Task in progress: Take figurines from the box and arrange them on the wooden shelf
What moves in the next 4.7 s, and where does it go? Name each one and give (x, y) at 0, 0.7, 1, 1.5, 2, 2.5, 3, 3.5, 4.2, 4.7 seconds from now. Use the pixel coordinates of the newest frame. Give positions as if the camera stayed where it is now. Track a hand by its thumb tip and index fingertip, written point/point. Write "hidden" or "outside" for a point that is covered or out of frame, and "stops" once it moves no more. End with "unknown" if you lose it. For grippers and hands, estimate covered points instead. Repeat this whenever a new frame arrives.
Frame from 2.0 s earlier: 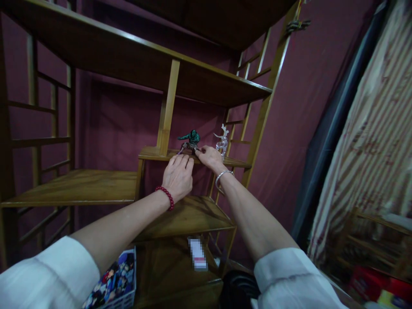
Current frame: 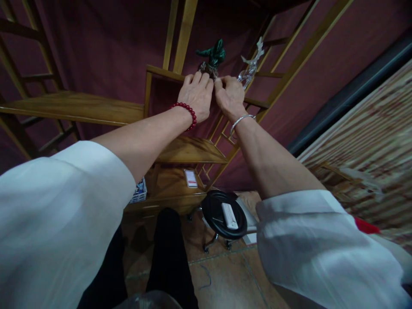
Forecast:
left hand: (210, 101)/(215, 90) (208, 105)/(213, 92) (207, 106)/(211, 91) (192, 115)/(200, 112) (124, 182)/(126, 182) (119, 197)/(118, 201) (120, 198)/(118, 201) (120, 197)/(120, 199) (117, 199)/(121, 203) (119, 196)/(122, 198)
right hand: (219, 78)/(218, 86) (218, 72)/(215, 89) (218, 71)/(216, 89) (223, 70)/(217, 75) (129, 189)/(123, 181) (124, 194)/(125, 195) (123, 199)/(125, 200) stops

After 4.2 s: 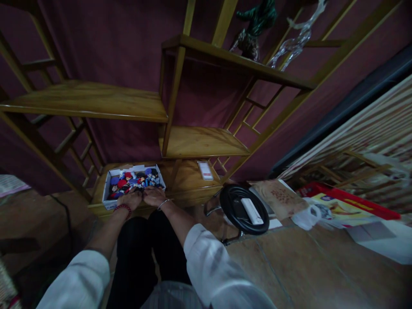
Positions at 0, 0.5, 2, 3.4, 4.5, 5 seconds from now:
left hand: (137, 196)/(141, 200) (138, 194)/(141, 195) (140, 189)/(139, 186) (136, 187)/(136, 187) (134, 184)/(134, 185) (136, 187)/(136, 188)

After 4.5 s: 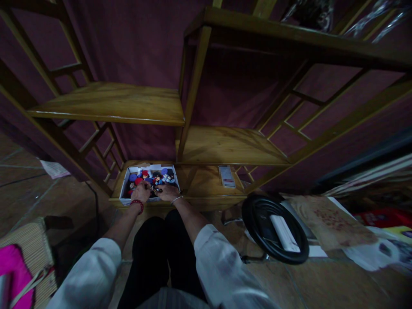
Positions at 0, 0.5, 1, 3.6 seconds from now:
right hand: (154, 193)/(155, 188) (156, 190)/(156, 187) (157, 193)/(155, 189) (167, 185)/(166, 181)

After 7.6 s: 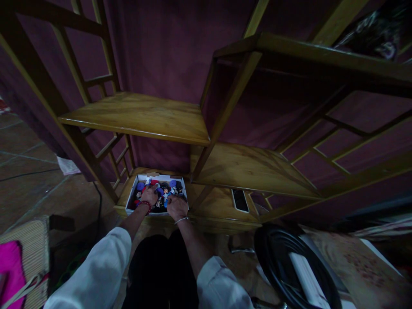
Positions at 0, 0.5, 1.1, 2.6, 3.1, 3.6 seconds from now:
left hand: (155, 192)/(158, 187) (154, 191)/(157, 188) (160, 196)/(162, 192) (160, 198)/(164, 193) (159, 199)/(164, 197) unknown

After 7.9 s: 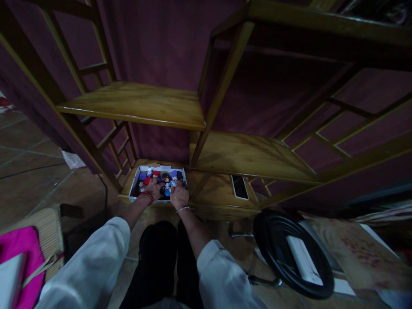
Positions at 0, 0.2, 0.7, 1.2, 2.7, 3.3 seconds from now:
left hand: (161, 196)/(165, 185) (159, 192)/(163, 184) (157, 188)/(163, 187) (162, 197)/(163, 193) (161, 194)/(167, 186) (160, 194)/(165, 191)

